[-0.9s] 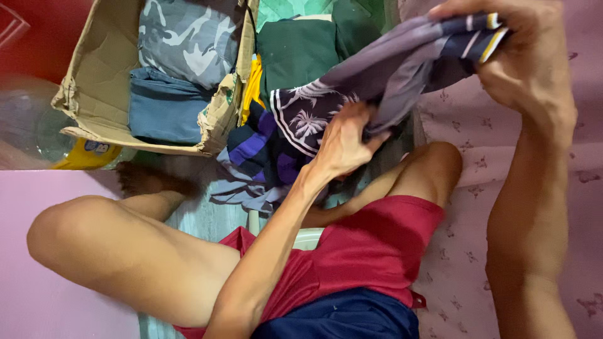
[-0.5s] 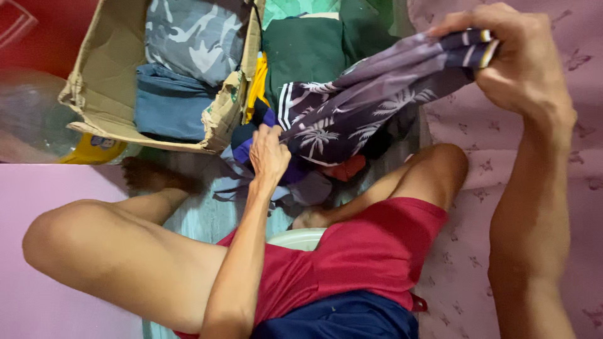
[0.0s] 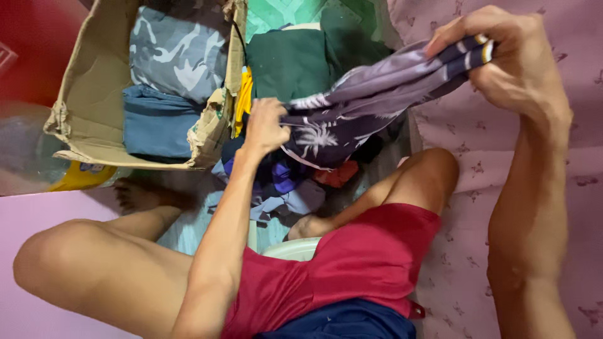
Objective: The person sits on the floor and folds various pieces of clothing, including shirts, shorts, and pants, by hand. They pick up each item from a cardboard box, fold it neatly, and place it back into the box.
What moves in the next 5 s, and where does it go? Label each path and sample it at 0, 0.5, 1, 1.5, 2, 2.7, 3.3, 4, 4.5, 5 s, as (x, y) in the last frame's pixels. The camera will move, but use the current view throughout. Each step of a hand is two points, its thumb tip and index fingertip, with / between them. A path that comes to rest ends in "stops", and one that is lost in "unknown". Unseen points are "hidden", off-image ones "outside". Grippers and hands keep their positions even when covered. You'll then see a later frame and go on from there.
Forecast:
purple palm-print garment: (369, 104) (347, 113) (314, 98) (315, 96) (316, 96) (313, 98) (316, 87) (315, 88) (308, 85) (330, 80)
left hand: (283, 123)/(283, 115) (232, 131)/(221, 118) (269, 106)/(266, 89) (290, 97)/(281, 72) (268, 118)/(269, 90) (277, 177)/(281, 155) (265, 121)/(257, 114) (261, 130)/(246, 133) (260, 124)/(253, 115) (265, 97)/(283, 101)
right hand: (480, 65)/(443, 44) (444, 56)/(450, 38) (351, 84)/(344, 70) (299, 97)/(300, 73) (334, 94)/(337, 72) (322, 157)/(311, 146) (312, 96)/(317, 99) (306, 99)/(317, 100) (295, 98)/(304, 98) (304, 115)/(303, 100)

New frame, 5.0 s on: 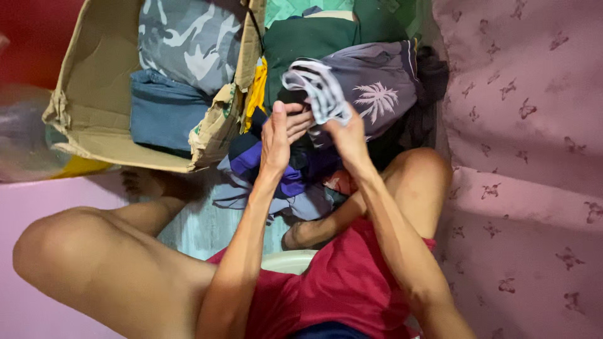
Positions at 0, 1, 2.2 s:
purple palm-print garment: (356, 89) (368, 94) (319, 112)
left hand: (282, 106)/(301, 108) (290, 96)/(321, 109) (274, 102)/(299, 106)
right hand: (323, 124)/(323, 105) (321, 122)/(339, 99) (349, 96)/(352, 95)

